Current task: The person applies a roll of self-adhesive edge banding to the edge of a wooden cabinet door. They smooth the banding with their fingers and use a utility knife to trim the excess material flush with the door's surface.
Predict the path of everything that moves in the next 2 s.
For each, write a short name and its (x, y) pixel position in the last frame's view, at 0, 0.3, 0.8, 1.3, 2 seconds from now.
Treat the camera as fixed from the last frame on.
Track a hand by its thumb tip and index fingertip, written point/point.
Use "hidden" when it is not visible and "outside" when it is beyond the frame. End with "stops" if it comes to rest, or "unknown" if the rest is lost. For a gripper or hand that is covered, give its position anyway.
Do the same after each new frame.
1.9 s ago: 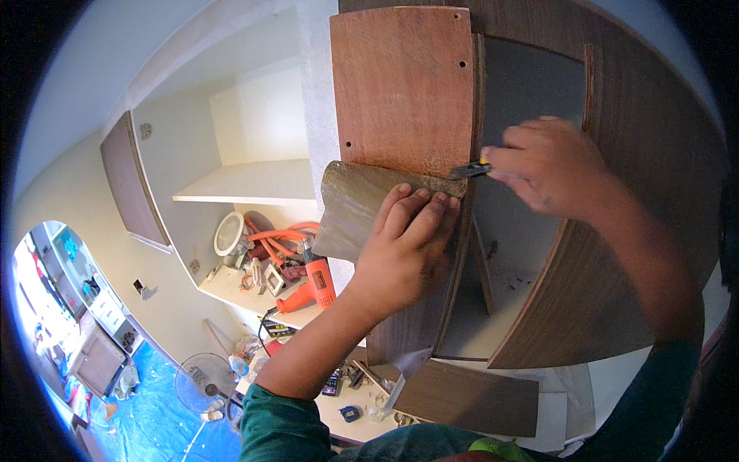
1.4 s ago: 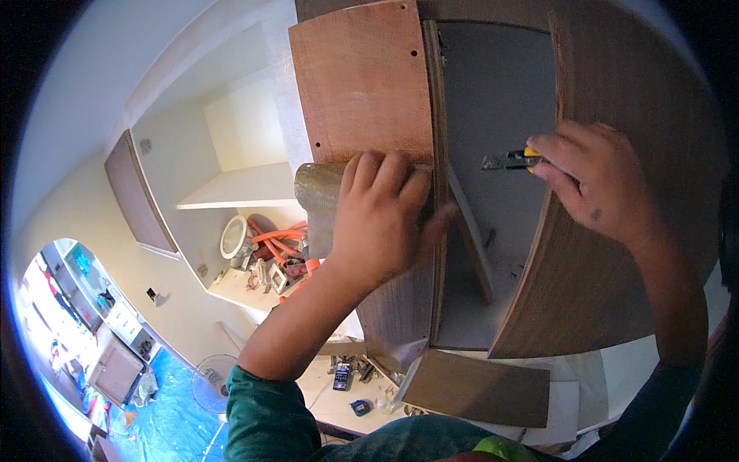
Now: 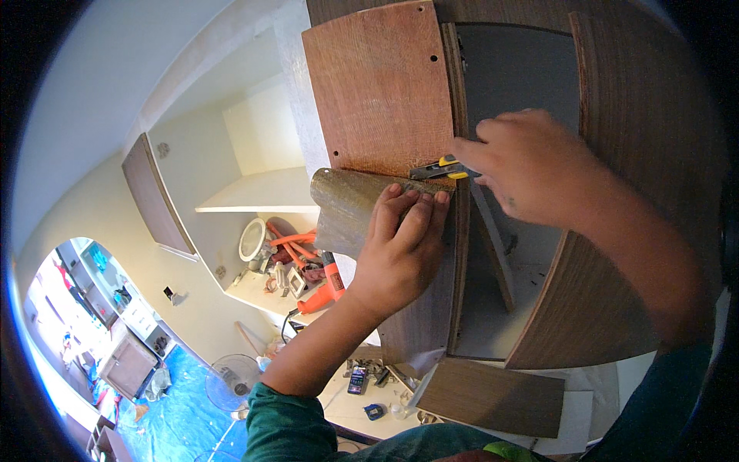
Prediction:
yellow and black utility knife: (450, 167) (523, 189) (421, 157) (460, 173) (412, 167)
left hand: (428, 234)/(444, 195) (425, 236)/(442, 201) (424, 242)/(440, 200) (424, 243)/(442, 207) (423, 248)/(440, 209)
right hand: (494, 179)/(472, 152) (549, 185)/(534, 164) (464, 161)/(446, 141) (504, 180)/(469, 156) (456, 170)/(418, 149)

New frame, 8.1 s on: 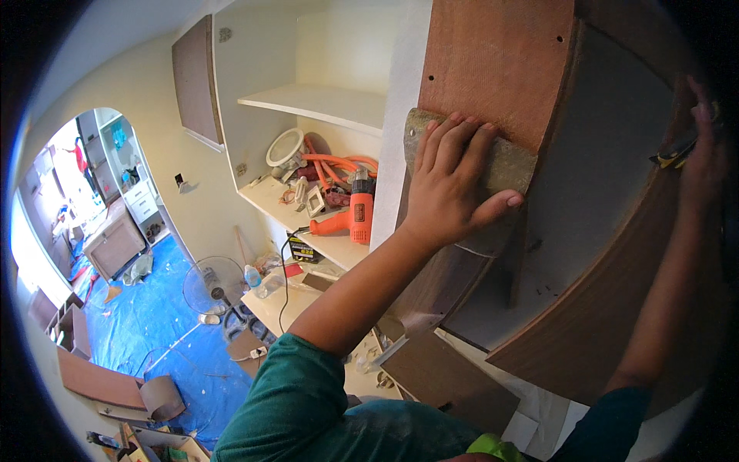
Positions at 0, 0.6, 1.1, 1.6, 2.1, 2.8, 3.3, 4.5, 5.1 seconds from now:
yellow and black utility knife: (676, 154) (680, 136) (683, 117) (537, 111) (471, 111) (566, 135) (466, 103) (469, 108) (523, 121)
brown wood-grain laminate sheet: (491, 173) (474, 169) (476, 180) (487, 192) (489, 185) (489, 188) (491, 190) (490, 195) (492, 199)
left hand: (518, 201)/(486, 128) (425, 144)/(421, 142) (444, 174)/(458, 188) (450, 203)/(464, 213) (455, 205)/(467, 213) (454, 209)/(463, 218) (455, 214)/(465, 220) (455, 221)/(462, 227) (456, 226)/(464, 231)

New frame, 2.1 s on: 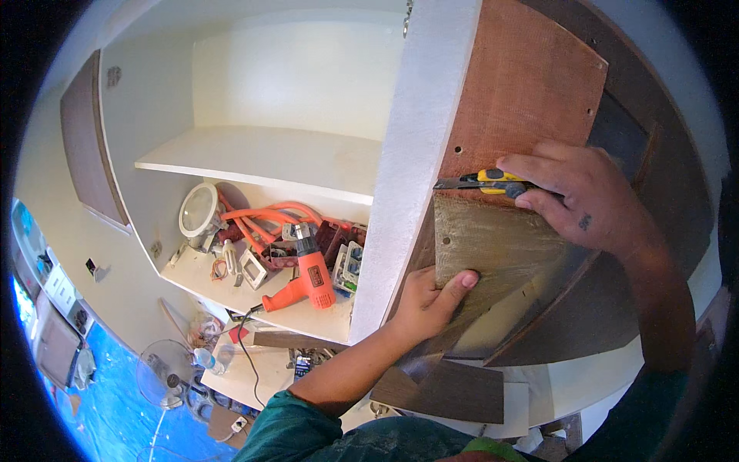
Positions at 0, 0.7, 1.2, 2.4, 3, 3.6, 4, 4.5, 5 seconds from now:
yellow and black utility knife: (491, 182) (575, 198) (483, 172) (488, 178) (541, 189) (481, 187) (548, 189) (477, 185) (545, 199)
left hand: (471, 276)/(472, 272) (470, 279)/(467, 278) (471, 283)/(470, 279) (469, 288)/(467, 286) (471, 293)/(468, 288) (473, 295)/(472, 290) stops
right hand: (527, 201)/(512, 162) (601, 215)/(578, 174) (526, 179)/(495, 149) (533, 185)/(500, 152) (571, 191)/(544, 160) (523, 192)/(494, 162) (579, 186)/(551, 160) (523, 188)/(490, 162) (585, 202)/(559, 177)

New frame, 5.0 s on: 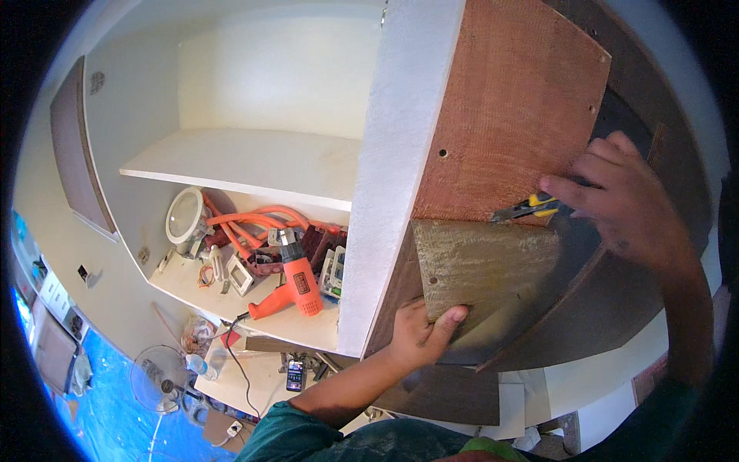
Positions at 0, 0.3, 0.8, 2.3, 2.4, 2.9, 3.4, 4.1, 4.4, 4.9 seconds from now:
yellow and black utility knife: (540, 204) (595, 207) (577, 285) (496, 339) (498, 339) (502, 341) (596, 279) (549, 213) (537, 209) (590, 220)
brown wood-grain laminate sheet: (482, 262) (482, 262) (470, 255) (422, 253) (433, 247) (444, 236) (438, 241) (442, 244) stops
right hand: (583, 207)/(556, 181) (626, 220)/(610, 188) (552, 282)/(548, 265) (460, 346)/(470, 313) (463, 347)/(471, 310) (477, 343)/(483, 325) (582, 291)/(578, 266) (574, 238)/(562, 198) (565, 230)/(552, 192) (612, 232)/(601, 204)

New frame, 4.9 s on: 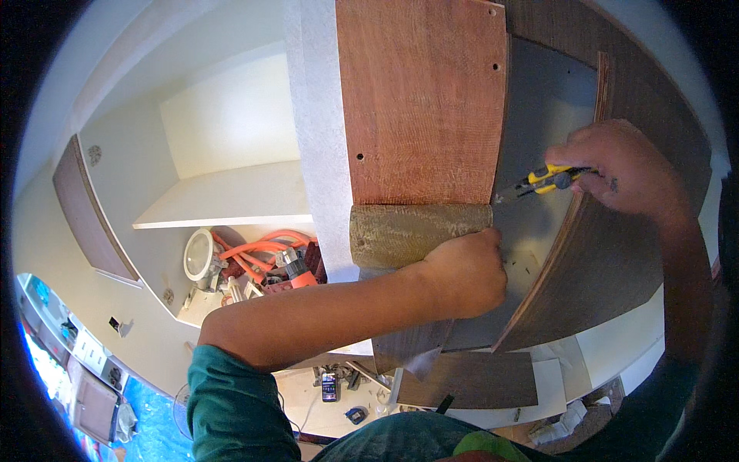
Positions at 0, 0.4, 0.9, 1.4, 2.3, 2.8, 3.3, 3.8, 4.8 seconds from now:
yellow and black utility knife: (547, 178) (481, 176) (564, 181) (582, 257) (540, 270) (549, 246) (549, 254) (546, 252) (549, 235)
brown wood-grain laminate sheet: (413, 234) (415, 233) (415, 234) (400, 224) (400, 225) (394, 227) stops
left hand: (473, 296)/(462, 293) (474, 298)/(464, 292) (475, 298)/(466, 292) (502, 291)/(492, 273) (524, 275)/(534, 253) (548, 250)/(520, 243) (539, 241)/(526, 236) (533, 271)/(532, 248) (545, 249)/(517, 247)
right hand: (576, 183)/(553, 158) (520, 185)/(499, 158) (589, 207)/(584, 173) (577, 264)/(561, 244) (586, 259)/(534, 227) (562, 279)/(550, 214) (549, 269)/(536, 234) (576, 264)/(525, 245) (564, 257)/(524, 243)

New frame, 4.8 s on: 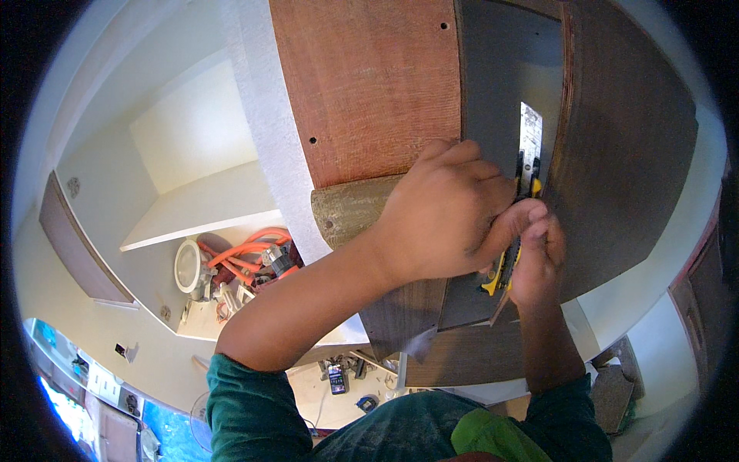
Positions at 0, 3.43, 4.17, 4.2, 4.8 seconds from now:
yellow and black utility knife: (525, 196) (544, 237) (549, 242) (554, 248) (529, 249)
brown wood-grain laminate sheet: (356, 208) (434, 200) (424, 194) (422, 197) (356, 212)
left hand: (522, 211)/(491, 213) (548, 166)/(530, 160) (547, 158)/(536, 154) (548, 167)/(538, 161) (502, 162)/(496, 169)
right hand: (544, 218)/(500, 208) (572, 224)/(542, 207) (576, 233)/(550, 210) (580, 238)/(554, 214) (547, 264)/(510, 245)

